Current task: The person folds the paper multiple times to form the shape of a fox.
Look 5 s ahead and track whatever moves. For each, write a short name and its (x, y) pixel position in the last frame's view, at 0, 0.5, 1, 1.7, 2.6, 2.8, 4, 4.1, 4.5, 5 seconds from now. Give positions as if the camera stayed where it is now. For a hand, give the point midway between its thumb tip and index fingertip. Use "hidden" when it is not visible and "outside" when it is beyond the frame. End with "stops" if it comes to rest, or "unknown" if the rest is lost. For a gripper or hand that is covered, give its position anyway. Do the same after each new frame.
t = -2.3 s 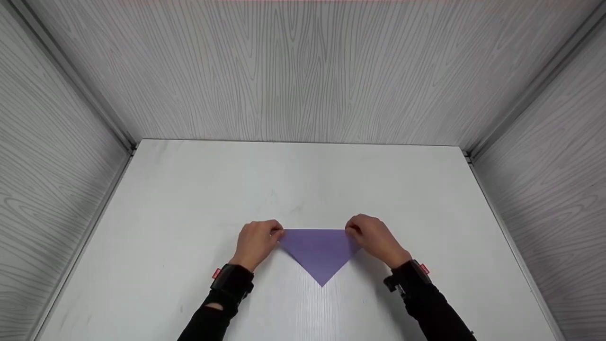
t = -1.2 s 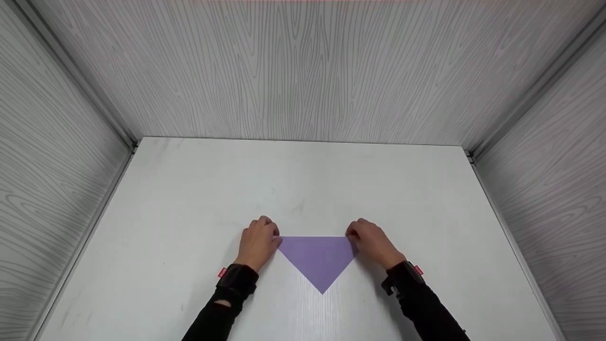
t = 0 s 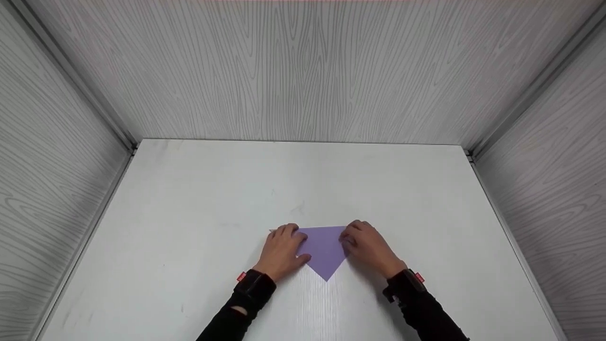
right hand: (339, 236) (321, 250) (321, 249) (321, 248) (330, 245) (329, 239) (326, 226) stops

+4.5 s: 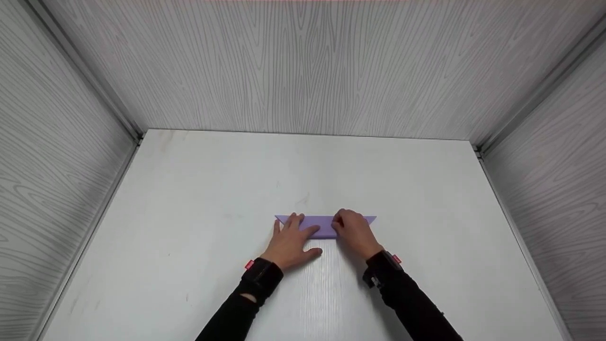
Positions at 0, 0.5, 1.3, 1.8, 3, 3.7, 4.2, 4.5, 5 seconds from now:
right hand: (330, 219) (330, 219) (325, 230) (326, 232) (347, 233) (339, 230) (333, 232) stops

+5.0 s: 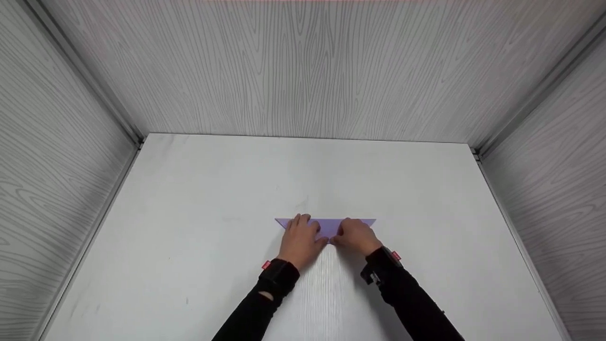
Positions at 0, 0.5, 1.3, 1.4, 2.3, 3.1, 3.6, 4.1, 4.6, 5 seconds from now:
right hand: (331, 236) (332, 237) (331, 236) (331, 236) (332, 236) (320, 236) (327, 237) (353, 235) (343, 233) (330, 235)

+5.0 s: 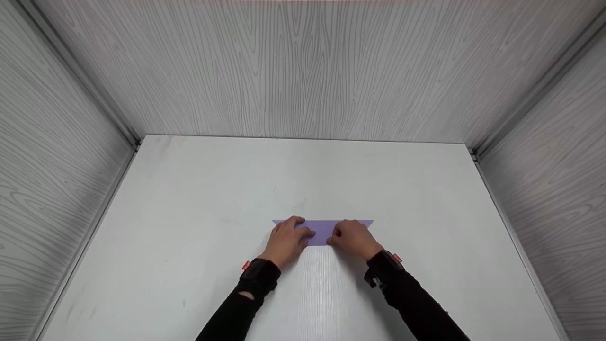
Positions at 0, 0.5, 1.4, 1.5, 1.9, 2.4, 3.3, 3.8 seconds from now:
purple origami paper: (323, 232) (323, 232) (322, 233) (322, 233) (322, 232) (323, 233) (320, 232) (321, 218)
left hand: (307, 234) (313, 233) (297, 233) (295, 233) (287, 232) (304, 227) stops

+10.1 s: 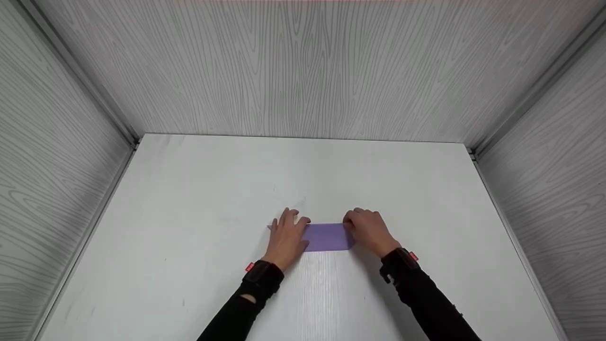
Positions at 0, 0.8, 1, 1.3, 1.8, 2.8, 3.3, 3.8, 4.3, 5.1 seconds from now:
left hand: (304, 227) (311, 232) (311, 231) (313, 233) (314, 228) stops
right hand: (341, 221) (349, 220) (354, 221) (355, 222) (354, 221) (343, 230) (337, 237) (334, 242) (334, 245) (331, 252)

